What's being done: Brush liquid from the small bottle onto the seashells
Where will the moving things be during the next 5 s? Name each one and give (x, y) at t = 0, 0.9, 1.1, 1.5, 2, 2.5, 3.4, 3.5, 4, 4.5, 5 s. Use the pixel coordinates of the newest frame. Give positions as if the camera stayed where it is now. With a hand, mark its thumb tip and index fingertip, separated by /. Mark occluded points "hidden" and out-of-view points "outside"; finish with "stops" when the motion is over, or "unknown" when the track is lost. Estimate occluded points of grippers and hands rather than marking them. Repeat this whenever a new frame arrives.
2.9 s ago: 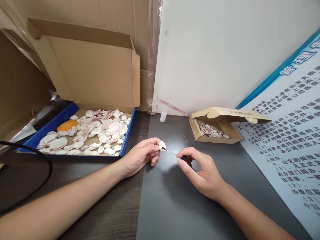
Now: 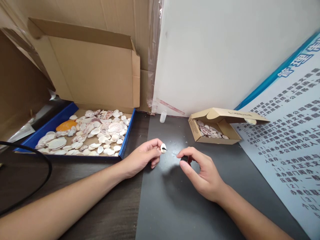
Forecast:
small white seashell: (163, 147) (165, 149) (165, 149) (165, 152) (165, 153) (165, 154) stops
black bottle cap with brush: (182, 157) (186, 152) (185, 152) (185, 156) (186, 155) (186, 157) (187, 154) (189, 154) (187, 156) stops
left hand: (166, 151)/(161, 151) (169, 151)/(165, 155) (169, 152)/(164, 155) (167, 154)/(164, 157) (169, 155)/(165, 158) (168, 157)/(165, 159) (170, 154)/(164, 159) (169, 154)/(163, 159) (169, 156)/(164, 159) stops
right hand: (182, 160)/(179, 160) (186, 156)/(183, 155) (185, 155)/(182, 156) (187, 156)/(181, 157) (188, 156)/(183, 157) (187, 159)/(182, 159) (189, 158)/(184, 154) (190, 158)/(185, 153) (187, 159)/(184, 156) (187, 159)/(185, 158) (186, 161)/(184, 160)

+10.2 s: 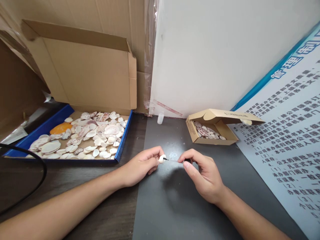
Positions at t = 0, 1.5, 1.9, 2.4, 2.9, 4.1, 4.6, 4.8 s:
small white seashell: (162, 159) (162, 158) (161, 158) (160, 157) (159, 154) (159, 148) stops
black bottle cap with brush: (183, 161) (184, 158) (184, 159) (180, 166) (182, 161) (180, 159) (179, 155) (176, 149)
left hand: (164, 160)/(160, 163) (165, 159)/(160, 163) (162, 159)/(158, 162) (158, 161)/(157, 161) (160, 158)/(157, 159) (161, 151)/(157, 153) (161, 152)/(155, 152) (161, 150)/(154, 151)
right hand: (185, 162)/(181, 165) (184, 159)/(181, 163) (183, 162)/(180, 166) (180, 167)/(177, 168) (181, 164)/(178, 160) (179, 163)/(178, 159) (180, 157)/(176, 155) (176, 151)/(172, 149)

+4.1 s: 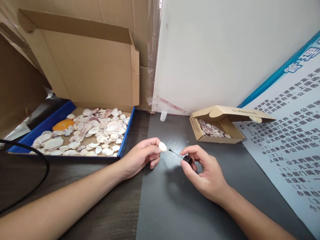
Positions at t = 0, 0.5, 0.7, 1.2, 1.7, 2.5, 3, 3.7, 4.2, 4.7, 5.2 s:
black bottle cap with brush: (185, 158) (183, 154) (180, 148) (181, 148) (184, 147) (182, 152) (186, 148) (183, 152) stops
right hand: (184, 162)/(182, 157) (184, 156)/(180, 154) (180, 149)/(176, 147) (182, 149)/(181, 146) (181, 150)/(181, 147) (182, 152)/(181, 151) (184, 150)/(182, 147) (182, 154)/(180, 150) (181, 153)/(180, 148) (181, 151)/(179, 145) (183, 153)/(182, 147)

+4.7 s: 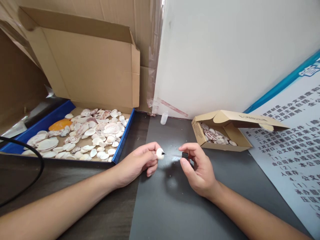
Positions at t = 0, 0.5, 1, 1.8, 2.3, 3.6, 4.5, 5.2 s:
black bottle cap with brush: (182, 156) (183, 158) (186, 157) (183, 162) (178, 162) (173, 170) (175, 166) (174, 170)
left hand: (162, 154)/(159, 158) (163, 155)/(159, 160) (167, 156)/(160, 161) (169, 157)/(161, 162) (160, 153)/(158, 156) (158, 151)/(155, 152) stops
right hand: (180, 158)/(179, 151) (183, 161)/(181, 154) (184, 161)/(183, 155) (182, 165)/(183, 160) (177, 166)/(179, 163) (172, 169)/(168, 173) (176, 167)/(170, 171) (175, 167)/(170, 171)

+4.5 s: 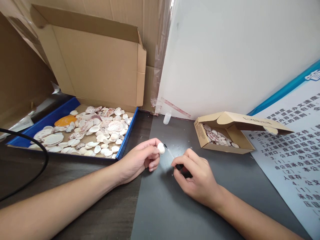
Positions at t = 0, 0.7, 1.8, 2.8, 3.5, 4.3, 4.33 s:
black bottle cap with brush: (178, 165) (177, 169) (176, 170) (175, 171) (177, 173) stops
right hand: (179, 166)/(173, 170) (178, 166)/(173, 170) (178, 168)/(173, 172) (174, 170)/(170, 171) stops

